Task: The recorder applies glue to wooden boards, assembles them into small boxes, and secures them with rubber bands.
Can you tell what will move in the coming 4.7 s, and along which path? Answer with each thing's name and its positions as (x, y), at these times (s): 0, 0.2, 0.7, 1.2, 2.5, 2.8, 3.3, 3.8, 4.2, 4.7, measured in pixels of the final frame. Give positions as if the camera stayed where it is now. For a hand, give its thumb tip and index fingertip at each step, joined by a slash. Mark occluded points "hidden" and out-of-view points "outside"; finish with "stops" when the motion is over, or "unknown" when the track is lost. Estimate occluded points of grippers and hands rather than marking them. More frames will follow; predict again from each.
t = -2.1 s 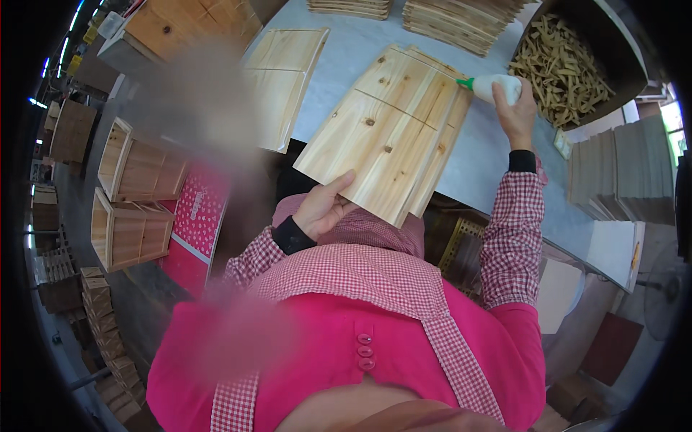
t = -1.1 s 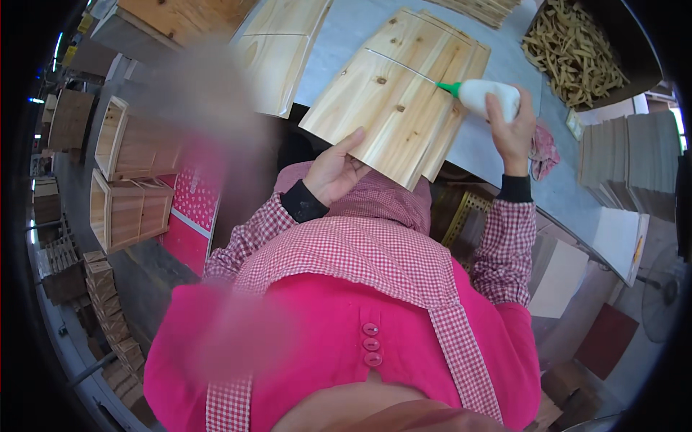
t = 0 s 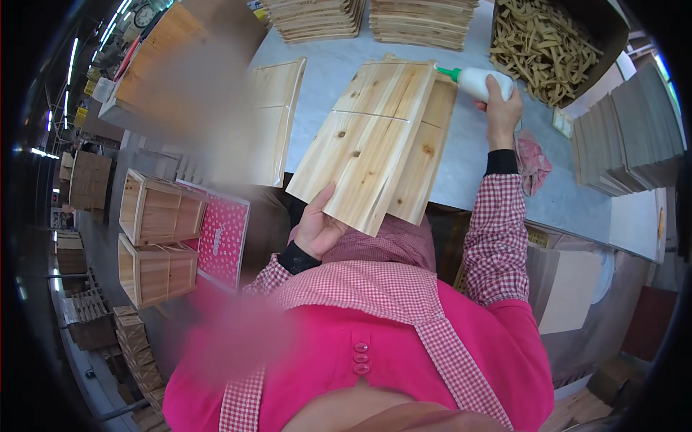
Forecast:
white glue bottle with green nozzle: (482, 84) (478, 101) (424, 230) (415, 226) (425, 56) (467, 71) (405, 103) (448, 127) (494, 152) (506, 85)
grooved pine panel with small dark knots: (362, 143) (359, 146) (337, 166) (310, 144) hidden hidden hidden hidden hidden outside
grooved pine panel with large brown knots: (426, 151) (426, 151) (426, 151) (426, 151) (426, 151) (380, 136) (379, 149) (379, 148) (389, 143) (389, 146)
left hand: (330, 185)/(347, 178) (330, 182)/(345, 172) (324, 161)/(338, 148) (303, 154)/(318, 139) (319, 214)/(338, 219) (348, 199)/(369, 203) (361, 185)/(380, 187) (364, 185)/(381, 187) (357, 179)/(377, 179) unknown
right hand: (490, 76)/(495, 83) (488, 92)/(490, 96) (459, 188)/(464, 177) (449, 193)/(455, 174) (427, 56)/(444, 52) (471, 71)/(487, 63) (416, 98)/(430, 94) (457, 123)/(473, 111) (506, 146)/(508, 146) (511, 77)/(514, 86)

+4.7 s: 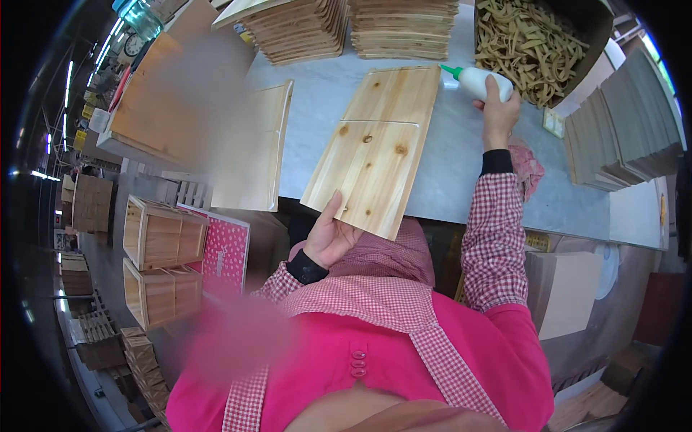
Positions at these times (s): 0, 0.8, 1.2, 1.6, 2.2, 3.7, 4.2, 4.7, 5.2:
white glue bottle with green nozzle: (483, 84) (463, 209) (456, 223) (545, 169) (570, 160) stops
grooved pine panel with large brown knots: (372, 156) (372, 157) (368, 157) (378, 142) (373, 141) (239, 176) (321, 135) (347, 124) (340, 144)
right hand: (491, 76)/(496, 84) (476, 199)/(482, 191) (468, 213)/(478, 201) (549, 177)/(558, 179) (519, 162)/(529, 154) (436, 221)/(422, 188) (397, 233)/(405, 187) (393, 230)/(400, 191) (527, 152)/(534, 152)

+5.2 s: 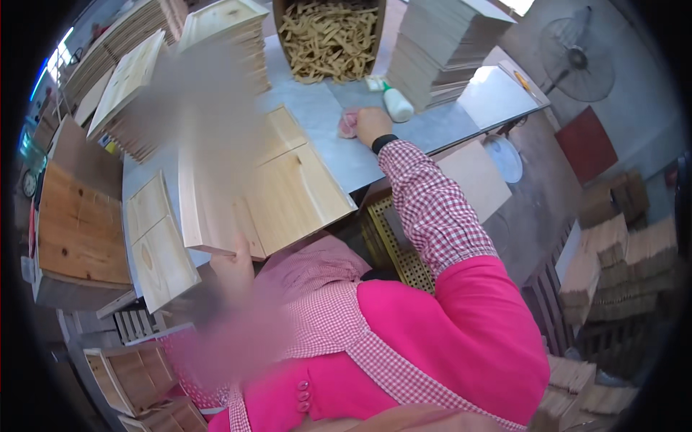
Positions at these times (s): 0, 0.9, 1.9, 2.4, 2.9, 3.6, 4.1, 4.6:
grooved pine panel with large brown knots: (211, 200) (215, 187) (218, 183) (210, 179) (200, 192) (202, 189) (209, 177) (210, 176)
small thin plywood square: hidden (465, 171) (471, 168) (257, 120) (237, 98) stops
left hand: (241, 238)/(237, 235) (244, 232)/(242, 234) (267, 229)/(239, 204) (259, 238)/(243, 226) (243, 242)/(236, 237) (243, 244)/(239, 239) (255, 245)/(242, 236) (254, 250)/(239, 238)
right hand: (358, 125)/(365, 121) (472, 203)/(471, 178) (481, 192)/(485, 176) (292, 93)/(297, 89) (259, 85)/(258, 70) (252, 81)/(249, 75) (247, 91)/(245, 77) (246, 92)/(247, 77)

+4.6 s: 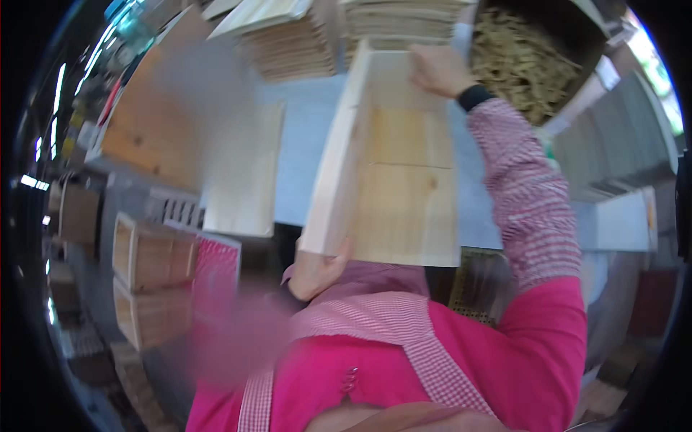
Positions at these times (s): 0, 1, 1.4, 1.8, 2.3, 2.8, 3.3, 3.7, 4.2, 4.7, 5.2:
grooved pine panel with large brown knots: (338, 157) (342, 187) (342, 187) (342, 187) (341, 177) (340, 175) (337, 177) (332, 175) (337, 161) (341, 155) (333, 177)
larger thin plywood square: hidden (573, 103) (451, 253) (442, 159) (403, 138) (400, 145) (403, 137) (401, 132) (397, 138) (396, 138) (416, 144)
left hand: (343, 246)/(334, 225) (437, 259)/(452, 230) (429, 259)/(443, 237) (372, 273)/(370, 261) (362, 238)/(344, 209) (359, 237)/(346, 223) (355, 236)/(337, 240) (351, 236)/(336, 246) (349, 242)/(336, 255) (352, 254)/(347, 234) (236, 12)/(253, 13)
right hand: (412, 75)/(419, 60) (597, 164)/(600, 147) (475, 255)/(490, 217) (473, 154)/(498, 142) (427, 126)/(440, 108) (417, 131)/(433, 108) (424, 120)/(439, 96) (415, 121)/(426, 97) (411, 134)/(423, 110) (413, 134)/(424, 110) (432, 162)/(449, 132)

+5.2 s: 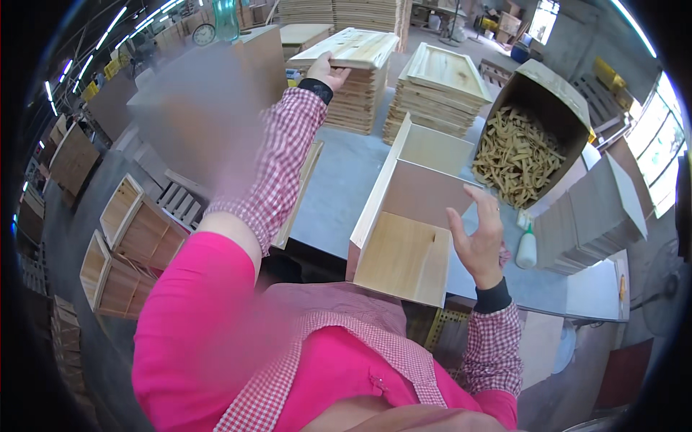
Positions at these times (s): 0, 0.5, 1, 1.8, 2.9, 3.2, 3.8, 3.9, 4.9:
grooved pine panel with small dark knots: (348, 48) (420, 83) (540, 246) (510, 265) (498, 249) (499, 243) (497, 248) (490, 243) (488, 298)
grooved pine panel with large brown knots: (375, 205) (375, 205) (375, 205) (348, 208) (363, 212) (364, 215) (376, 221) (370, 221) (387, 264)
pale framed pine panel: (301, 189) (301, 189) (301, 189) hidden hidden hidden hidden hidden (284, 146)
left hand: (328, 48)/(336, 56) (362, 133)/(385, 127) (389, 91)/(395, 89) (416, 112)/(411, 115) (422, 126)/(421, 128) (427, 123)/(423, 123) (431, 139)/(420, 139) (425, 137)/(422, 145) (287, 208)/(282, 180)
right hand: (452, 212)/(469, 191) (365, 130)/(401, 100) (517, 316)/(536, 306) (486, 304)/(487, 312) (473, 313)/(479, 312) (483, 316)/(490, 299) (521, 218)/(492, 214) (515, 211)/(488, 210) (567, 294)/(579, 261)

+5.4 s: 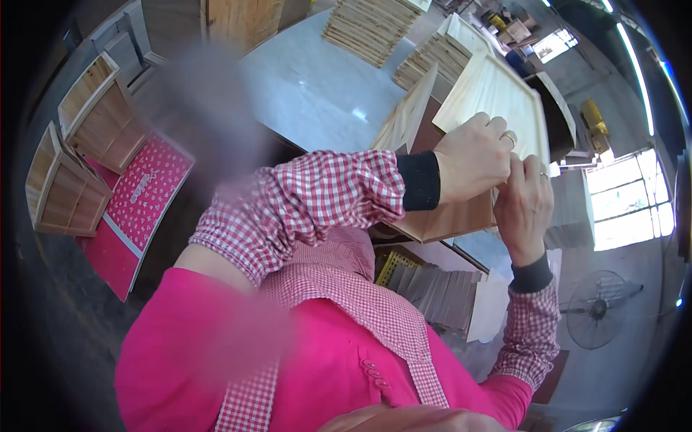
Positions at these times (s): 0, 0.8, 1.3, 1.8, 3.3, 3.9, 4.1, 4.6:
pale framed pine panel: (494, 108) (464, 138) (462, 146) (473, 153) (459, 143) stops
tan rubber band: hidden hidden hidden hidden (539, 162) (412, 240) (382, 136) (339, 135)
left hand: (489, 169)/(498, 152) (406, 155)/(421, 127) (372, 136)/(384, 118) (380, 134)/(390, 115) (363, 101)/(372, 70) (372, 252)/(370, 234) (351, 152)/(341, 126) (310, 199)/(329, 183)
right hand: (507, 186)/(512, 157) (486, 193)/(480, 171) (464, 183)/(468, 176) (488, 219)/(502, 206) (548, 162)/(543, 163) (445, 256)/(450, 261) (524, 242)/(520, 250) (438, 248)/(440, 250)

